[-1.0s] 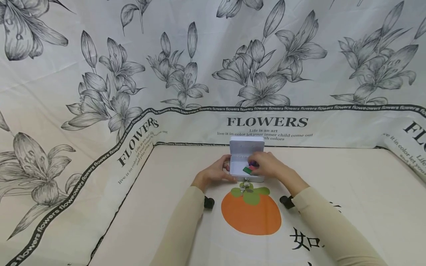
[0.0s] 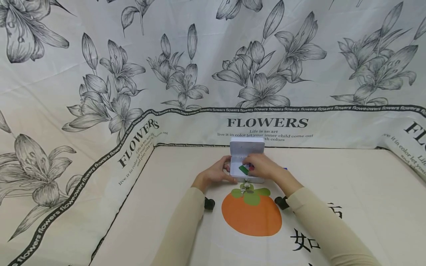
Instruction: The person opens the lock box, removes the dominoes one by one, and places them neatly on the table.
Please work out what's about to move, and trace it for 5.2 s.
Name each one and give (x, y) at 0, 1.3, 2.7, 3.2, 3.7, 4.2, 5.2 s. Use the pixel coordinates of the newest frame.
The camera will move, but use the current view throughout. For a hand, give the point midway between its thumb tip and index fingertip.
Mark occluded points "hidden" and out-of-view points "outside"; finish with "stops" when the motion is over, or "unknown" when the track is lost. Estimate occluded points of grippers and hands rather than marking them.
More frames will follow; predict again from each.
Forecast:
green domino: (244, 170) (239, 169) (236, 167) (239, 164) (244, 164) (255, 165) (277, 167)
right hand: (252, 169) (246, 170) (242, 168) (245, 165) (250, 165) (260, 168) (281, 169)

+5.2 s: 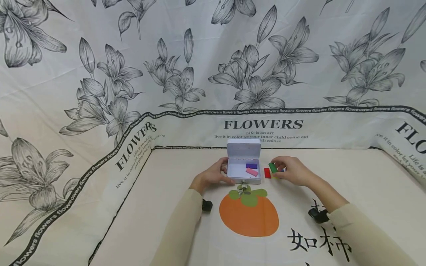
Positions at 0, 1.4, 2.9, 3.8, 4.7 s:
green domino: (273, 168) (290, 172) stops
right hand: (278, 170) (293, 174) (295, 172) (282, 167) (259, 167)

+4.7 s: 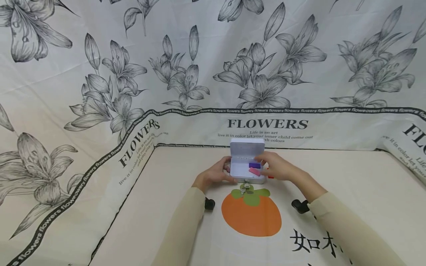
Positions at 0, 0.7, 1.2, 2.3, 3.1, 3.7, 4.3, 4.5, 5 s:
pink domino: (254, 171) (254, 171) (252, 171) (250, 172) (245, 170) (243, 170) (241, 168) (241, 167) (245, 163)
right hand: (262, 166) (260, 171) (256, 171) (256, 173) (251, 172) (248, 172) (246, 170) (246, 167) (249, 164)

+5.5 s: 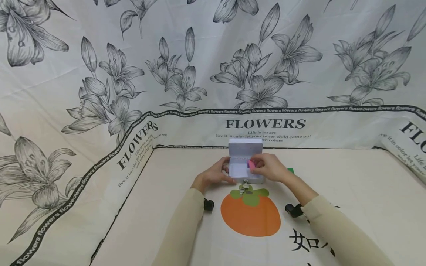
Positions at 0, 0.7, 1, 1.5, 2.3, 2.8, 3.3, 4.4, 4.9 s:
pink domino: (252, 165) (265, 164) (273, 164) (288, 167) (300, 172) stops
right hand: (256, 166) (269, 166) (277, 166) (290, 168) (303, 174) (302, 173) (302, 173) (295, 168) (274, 167)

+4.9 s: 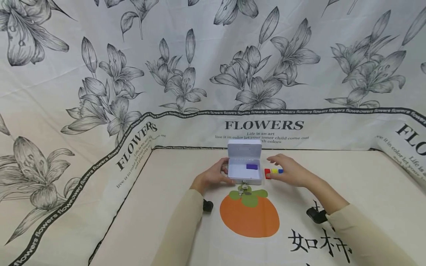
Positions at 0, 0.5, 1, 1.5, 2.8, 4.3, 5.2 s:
purple domino: (252, 167) (252, 167) (252, 167) (248, 167) (248, 170) (245, 173) (245, 168)
right hand: (273, 168) (261, 166) (254, 167) (251, 167) (253, 170) (250, 173) (250, 170)

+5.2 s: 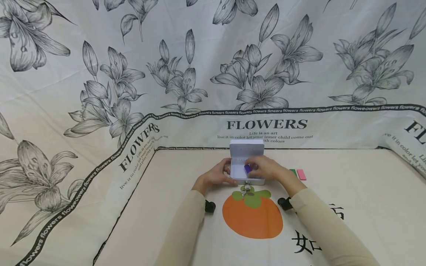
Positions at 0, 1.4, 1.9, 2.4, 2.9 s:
purple domino: (248, 168) (267, 168) (284, 170) (299, 171) (310, 172)
right hand: (252, 170) (271, 168) (287, 171) (301, 173) (313, 173)

